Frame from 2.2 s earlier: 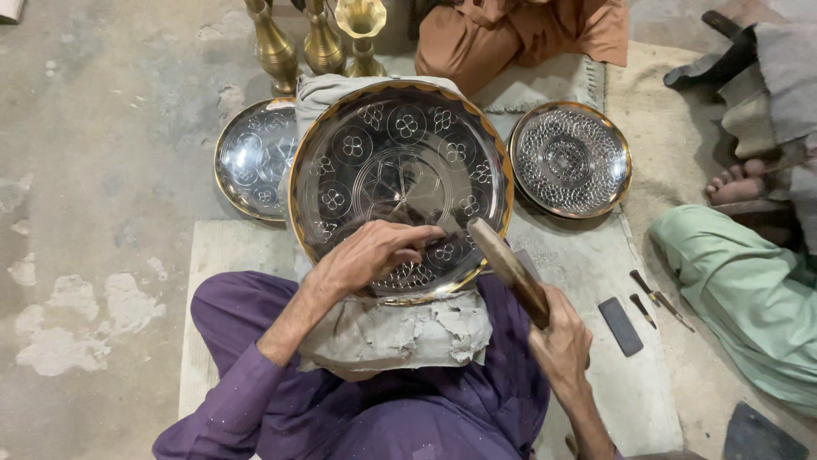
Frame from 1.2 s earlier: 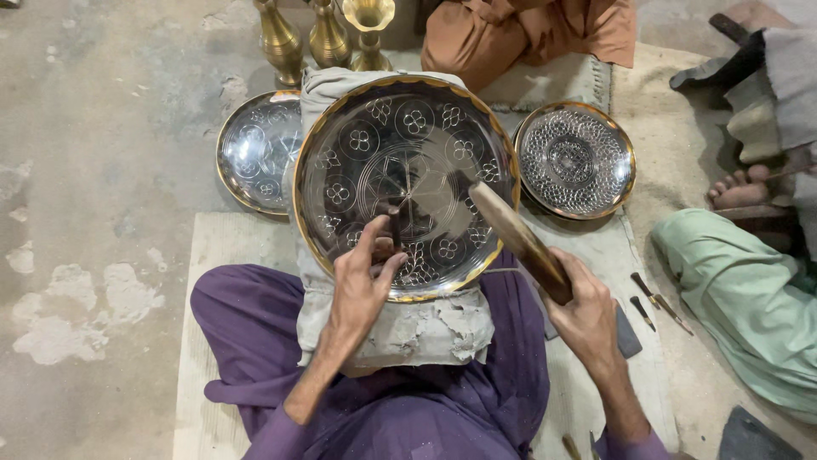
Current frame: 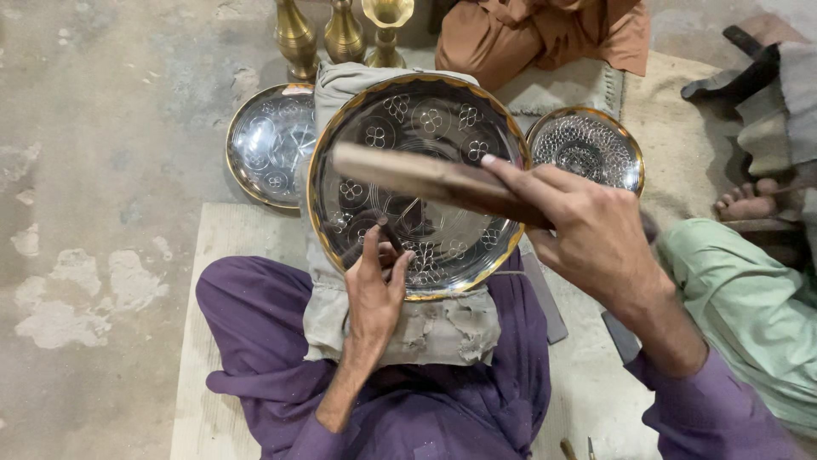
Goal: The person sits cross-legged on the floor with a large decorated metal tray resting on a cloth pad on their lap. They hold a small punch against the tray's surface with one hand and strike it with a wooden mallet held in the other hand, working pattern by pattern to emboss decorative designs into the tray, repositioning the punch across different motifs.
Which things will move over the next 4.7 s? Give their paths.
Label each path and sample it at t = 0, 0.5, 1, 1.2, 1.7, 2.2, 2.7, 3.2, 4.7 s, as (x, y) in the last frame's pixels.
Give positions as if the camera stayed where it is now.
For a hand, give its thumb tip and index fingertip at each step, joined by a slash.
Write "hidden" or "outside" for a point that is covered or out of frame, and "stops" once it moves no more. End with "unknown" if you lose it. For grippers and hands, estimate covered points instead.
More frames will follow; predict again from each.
long wooden mallet: (466, 188) (473, 184) (509, 240) (519, 240) (486, 184) (481, 200) (580, 257) (499, 251) (508, 306)
small metal punch: (388, 236) (404, 232) (441, 231) (416, 226) (402, 232) (398, 232) (416, 231) (429, 234) (444, 249)
left hand: (410, 254)/(387, 223) (413, 253)/(399, 220) (422, 259)/(436, 222) (412, 252)/(412, 213) (405, 254)/(394, 218) (411, 254)/(393, 221) (407, 253)/(420, 217) (412, 260)/(431, 224) (403, 269)/(443, 243)
right hand: (526, 218)/(490, 159) (533, 231)/(505, 166) (551, 279)/(536, 227) (558, 285)/(546, 228) (541, 226)/(506, 164) (522, 208)/(484, 168) (478, 299)/(489, 282) (538, 297)/(528, 246) (522, 356)/(534, 305)

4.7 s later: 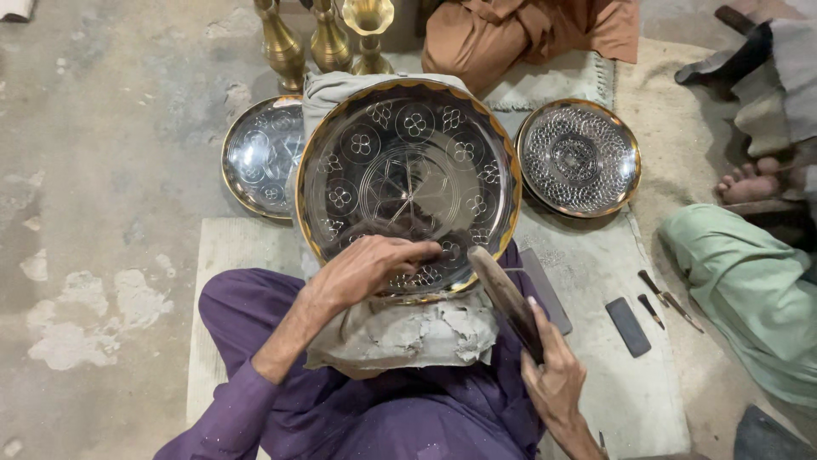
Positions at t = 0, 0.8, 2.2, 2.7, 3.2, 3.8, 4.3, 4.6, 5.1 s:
long wooden mallet: (511, 304) (516, 276) (544, 207) (550, 194) (506, 192) (527, 189) (519, 193) (501, 196) (496, 195)
small metal punch: (440, 250) (425, 231) (411, 203) (443, 203) (449, 208) (456, 209) (455, 210) (448, 210) (444, 210)
left hand: (401, 273)/(440, 245) (408, 261)/(423, 224) (417, 228)/(414, 194) (438, 228)/(444, 190) (442, 231)/(452, 195) (444, 231)/(456, 193) (445, 234)/(454, 195) (443, 235)/(450, 195) (439, 235)/(446, 196)
right hand: (528, 354)/(536, 302) (558, 326)/(538, 269) (505, 265)/(535, 223) (549, 252)/(579, 204) (570, 239)/(555, 188) (558, 259)/(562, 186) (558, 262)/(555, 194) (569, 247)/(543, 189) (568, 249)/(535, 186)

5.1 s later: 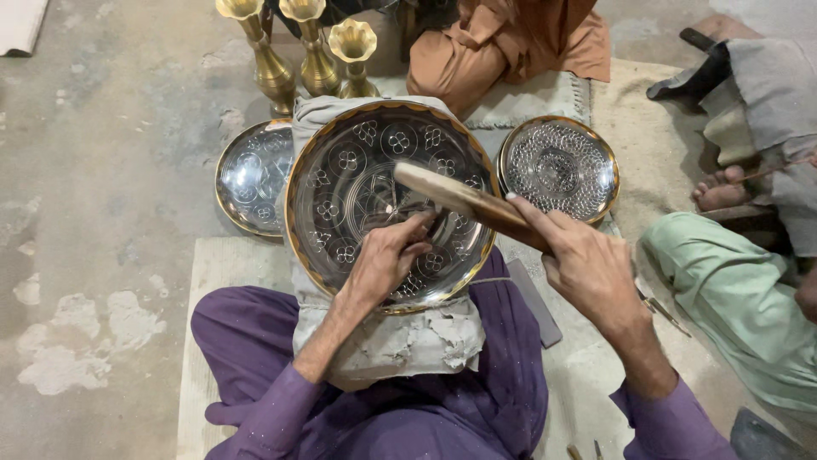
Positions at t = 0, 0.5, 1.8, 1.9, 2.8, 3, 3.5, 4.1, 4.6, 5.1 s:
long wooden mallet: (480, 207) (528, 212) (458, 165) (451, 205) (503, 224) (498, 235) (500, 253) (551, 285) (539, 225) (471, 165)
small metal punch: (431, 224) (431, 218) (413, 223) (410, 225) (445, 228) (447, 230) (459, 247) (460, 255) (439, 238) (407, 229)
left hand: (427, 248)/(432, 210) (423, 243)/(430, 206) (416, 245)/(408, 212) (414, 248)/(403, 213) (429, 254)/(445, 220) (427, 254)/(450, 222) (431, 260)/(460, 237) (434, 262)/(460, 245) (422, 256)/(440, 226) (408, 251)/(410, 219)
right hand: (552, 257)/(516, 197) (543, 275)/(564, 214) (524, 237)/(508, 162) (529, 243)/(481, 186) (545, 287)/(550, 253) (540, 297)/(539, 262) (523, 320)/(531, 286) (511, 312)/(528, 300) (513, 286)/(523, 263) (515, 229)/(516, 165)

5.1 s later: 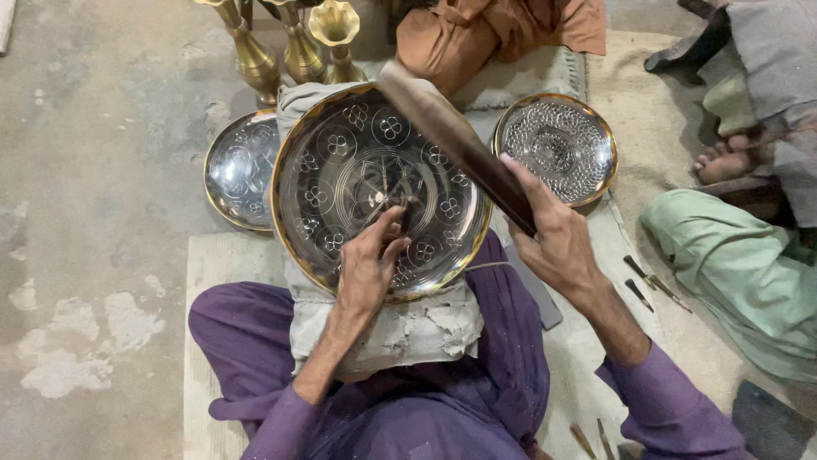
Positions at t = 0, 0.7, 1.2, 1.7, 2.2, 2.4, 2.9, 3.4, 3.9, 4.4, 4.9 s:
long wooden mallet: (462, 148) (409, 194) (463, 177) (493, 159) (464, 188) (459, 193) (464, 205) (484, 231) (496, 251) (484, 205) (449, 198)
small metal punch: (401, 217) (376, 227) (418, 215) (422, 223) (417, 220) (418, 220) (425, 221) (442, 234) (450, 251) (426, 232) (401, 226)
left hand: (403, 239)/(404, 206) (396, 244)/(374, 216) (413, 240)/(412, 206) (418, 246)/(420, 209) (418, 241)/(420, 209) (414, 243)/(417, 207) (419, 248)/(423, 213) (421, 251)/(443, 224) (419, 261)/(448, 243) (416, 252)/(429, 219) (399, 251)/(392, 215)
right hand: (510, 213)/(508, 147) (477, 204)/(424, 165) (515, 233)/(513, 185) (518, 231)/(523, 185) (534, 226)/(522, 191) (533, 235)/(512, 196) (532, 249)/(520, 210) (524, 282)/(523, 251) (512, 290)/(518, 269) (537, 245)/(533, 217) (528, 221)/(491, 184)

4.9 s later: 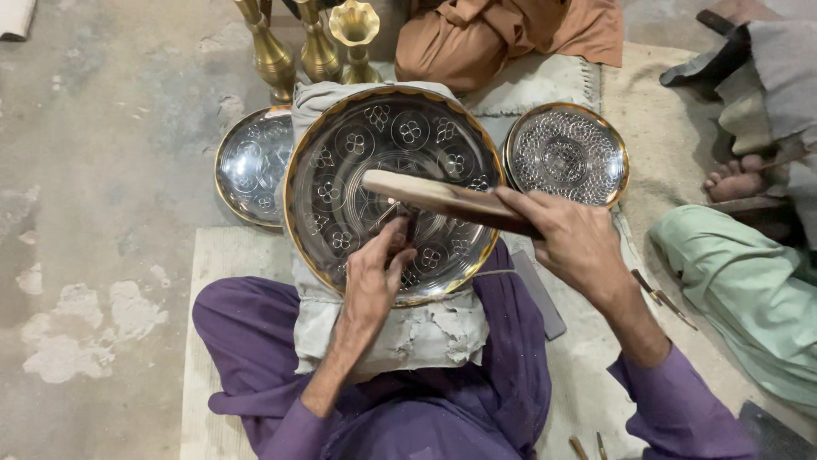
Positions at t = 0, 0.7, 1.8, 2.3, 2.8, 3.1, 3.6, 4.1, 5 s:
long wooden mallet: (460, 203) (400, 159) (466, 194) (467, 202) (472, 209) (488, 213) (496, 207) (435, 188) (401, 190)
small metal punch: (410, 229) (388, 235) (422, 227) (427, 229) (428, 231) (434, 233) (427, 234) (401, 233) (392, 241)
left hand: (406, 254)/(401, 217) (404, 255)/(380, 224) (418, 249)/(418, 215) (422, 251)/(425, 217) (418, 256)/(425, 217) (422, 257)/(437, 221) (418, 254)/(429, 218) (410, 251)/(399, 219) (409, 260)/(386, 231)
right hand: (537, 230)/(502, 191) (480, 208)/(460, 160) (539, 225)/(523, 190) (536, 228)/(522, 201) (541, 240)/(525, 208) (536, 247)/(530, 225) (541, 249)/(539, 218) (510, 202)/(471, 159) (480, 201)/(439, 165)

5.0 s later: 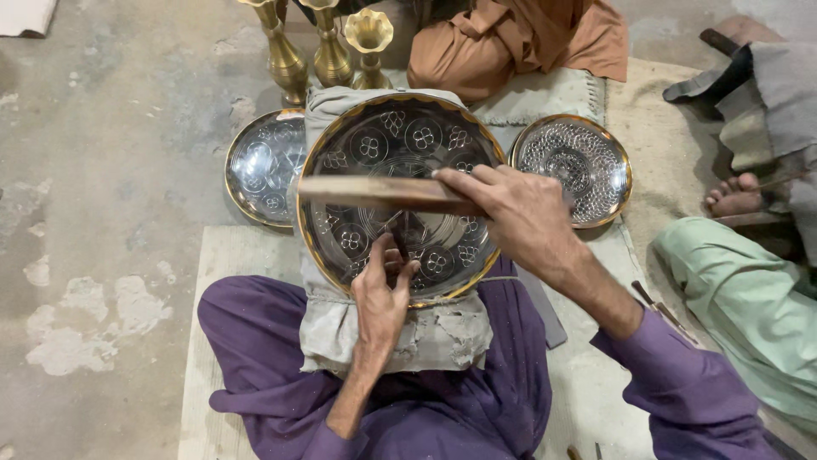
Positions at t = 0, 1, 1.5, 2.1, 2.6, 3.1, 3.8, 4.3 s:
long wooden mallet: (408, 194) (422, 178) (435, 192) (509, 194) (537, 224) (459, 193) (453, 214) (479, 197)
small metal punch: (397, 244) (407, 241) (412, 240) (441, 245) (446, 249) (412, 244) (396, 253) (404, 243)
left hand: (414, 263)/(392, 234) (414, 262)/(402, 232) (415, 263)/(406, 232) (427, 270)/(436, 235) (418, 276)/(441, 238) (417, 266)/(408, 233) (416, 270)/(395, 249) (417, 267)/(398, 233)
right hand: (486, 208)/(447, 170) (499, 211)/(468, 161) (507, 213)/(475, 171) (528, 258)/(526, 210) (538, 275)/(545, 235) (525, 217)/(497, 169) (491, 216)/(437, 182) (520, 201)/(483, 169)

